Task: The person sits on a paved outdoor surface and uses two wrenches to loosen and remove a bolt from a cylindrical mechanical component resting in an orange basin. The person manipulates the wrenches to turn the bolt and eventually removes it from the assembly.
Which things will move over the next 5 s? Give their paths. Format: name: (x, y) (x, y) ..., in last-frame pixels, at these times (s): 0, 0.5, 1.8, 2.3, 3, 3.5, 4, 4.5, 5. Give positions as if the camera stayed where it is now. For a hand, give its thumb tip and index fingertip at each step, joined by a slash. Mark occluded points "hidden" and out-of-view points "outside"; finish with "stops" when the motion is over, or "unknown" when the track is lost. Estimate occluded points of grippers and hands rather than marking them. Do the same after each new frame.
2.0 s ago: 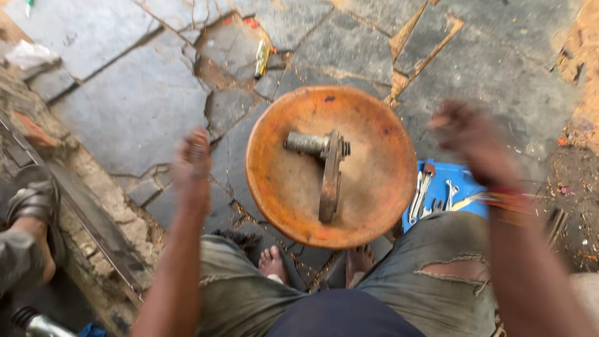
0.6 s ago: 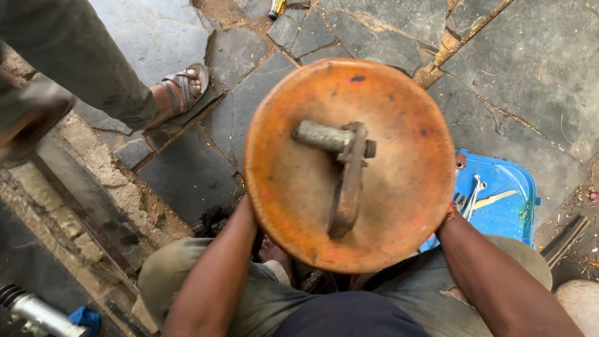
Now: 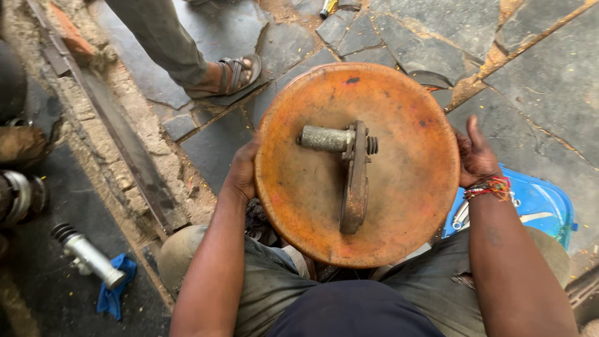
orange basin: (357, 165) (357, 156) (347, 155) stops
metal cylinder with rusty bracket: (353, 157) (354, 151) (183, 253) (183, 253) (183, 253) (183, 253) (183, 253) (183, 253) (394, 161)
long offset ring wrench: (567, 250) (567, 250) (567, 250) (567, 250) (567, 250) (567, 250) outside outside (563, 211)
left hand: (257, 135)/(277, 136) (267, 140)/(269, 135) (132, 316)/(120, 319) outside outside (237, 272)/(220, 260) (258, 210)/(240, 198) (267, 195)/(246, 181) (404, 170)/(391, 174)
right hand: (465, 119)/(426, 124) (445, 130)/(431, 119) (279, 218)/(275, 206) (264, 245)/(259, 234) (367, 183)/(363, 173) (407, 232)/(404, 229) (472, 237)/(483, 244) (475, 244)/(485, 247) (560, 301)/(562, 295)

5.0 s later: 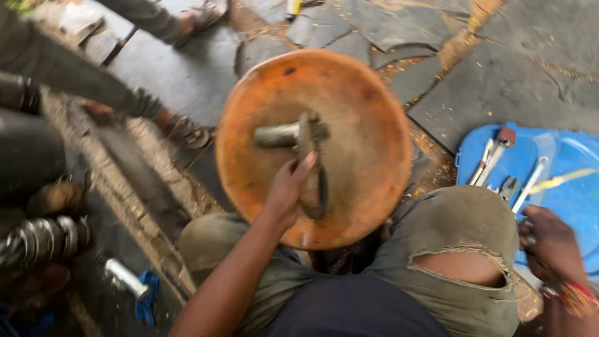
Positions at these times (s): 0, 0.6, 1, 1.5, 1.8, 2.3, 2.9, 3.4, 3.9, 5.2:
metal cylinder with rusty bracket: (304, 152) (247, 168) (254, 164) (248, 160) (243, 165) (244, 167) (249, 167) (251, 166) (262, 164) (243, 164)
long offset ring wrench: (421, 159) (319, 146) (302, 87) (276, 91) (270, 104) (328, 90) (303, 146) (288, 112) (283, 157) (304, 188)
left hand: (309, 159)/(315, 161) (245, 142)/(262, 144) (246, 140)/(261, 142) (252, 135)/(268, 146) (250, 137)/(260, 139) (251, 141)/(264, 148) (229, 149)/(259, 143) (248, 145)/(261, 151) (221, 153)/(260, 142) (274, 173)/(228, 150)
right hand: (525, 220)/(527, 213) (304, 172)/(301, 168) (281, 85)/(289, 114) (252, 101)/(264, 121) (250, 106)/(256, 123) (301, 96)/(296, 107) (277, 155)/(289, 163) (264, 124)/(279, 139) (260, 167)/(267, 165) (281, 161)/(282, 155)

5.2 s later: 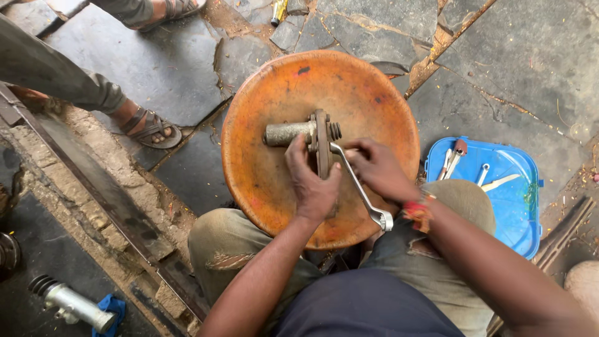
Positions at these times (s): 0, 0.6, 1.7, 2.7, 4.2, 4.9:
metal cylinder with rusty bracket: (317, 147) (312, 151) (313, 153) (308, 157) (318, 151) (317, 153)
long offset ring wrench: (358, 184) (346, 189) (310, 192) (310, 200) (363, 181) (351, 204)
small open-end wrench: hidden hidden (445, 201) (434, 215) (285, 150) (297, 164)
left hand: (337, 163)/(298, 133) (328, 166)/(306, 149) (316, 168)/(300, 151) (315, 172)/(297, 153) (298, 150)/(296, 142) (307, 153)/(306, 151)
right hand: (347, 152)/(344, 148) (470, 117)/(501, 62) (436, 209)/(445, 208) (430, 223)/(438, 229) (345, 178)/(342, 162) (342, 191)/(338, 170)

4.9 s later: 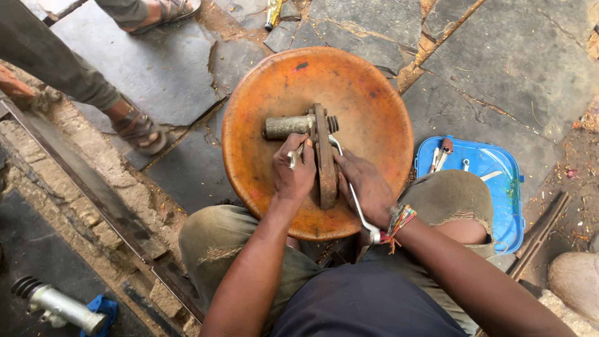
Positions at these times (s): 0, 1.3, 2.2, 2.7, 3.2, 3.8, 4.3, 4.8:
long offset ring wrench: (352, 190) (371, 143) (369, 138) (377, 173) (358, 190) (371, 147) (376, 171) (363, 169)
small open-end wrench: (298, 153) (303, 160) (302, 159) (302, 160) (301, 162) stops
right hand: (342, 177)/(339, 156) (351, 136)/(347, 139) (351, 135)/(347, 138) (358, 158)/(351, 151) (349, 179)/(341, 162) (352, 141)/(349, 143) (357, 157)/(352, 153) (350, 159)/(346, 151)

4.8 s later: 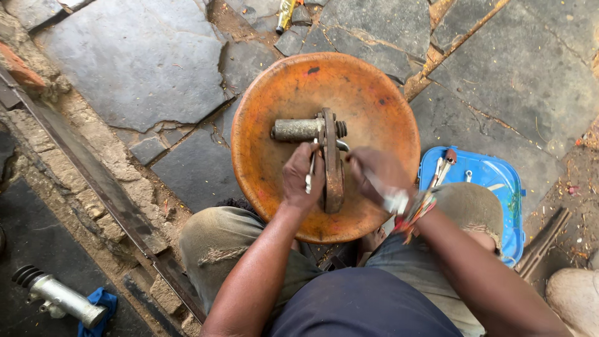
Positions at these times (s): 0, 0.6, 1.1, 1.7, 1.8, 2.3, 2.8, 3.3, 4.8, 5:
long offset ring wrench: (369, 175) (378, 168) (363, 186) (357, 159) (352, 178) (363, 174) (369, 191) (365, 195) (380, 127) (372, 183)
right hand: (356, 164)/(352, 157) (361, 154)/(359, 154) (350, 179)/(345, 167) (351, 152)/(353, 150) (346, 167)/(348, 159) (352, 162)/(349, 155) (356, 182)/(348, 165) (353, 186)/(348, 169) (353, 125)/(355, 128) (350, 163)/(348, 153)

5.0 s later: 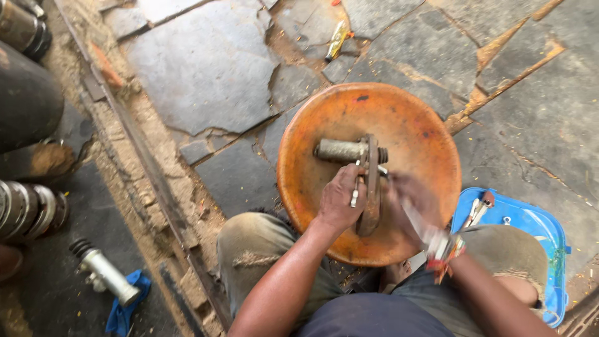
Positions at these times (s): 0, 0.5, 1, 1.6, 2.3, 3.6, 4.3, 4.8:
long offset ring wrench: (411, 212) (414, 159) (415, 148) (416, 184) (411, 207) (404, 188) (406, 190) (414, 151)
right hand: (391, 189)/(389, 179) (394, 150)/(395, 155) (390, 152)/(389, 161) (389, 166)/(391, 163) (390, 180)/(385, 172) (387, 177)/(386, 169) (387, 176)/(385, 172) (392, 155)/(387, 160)

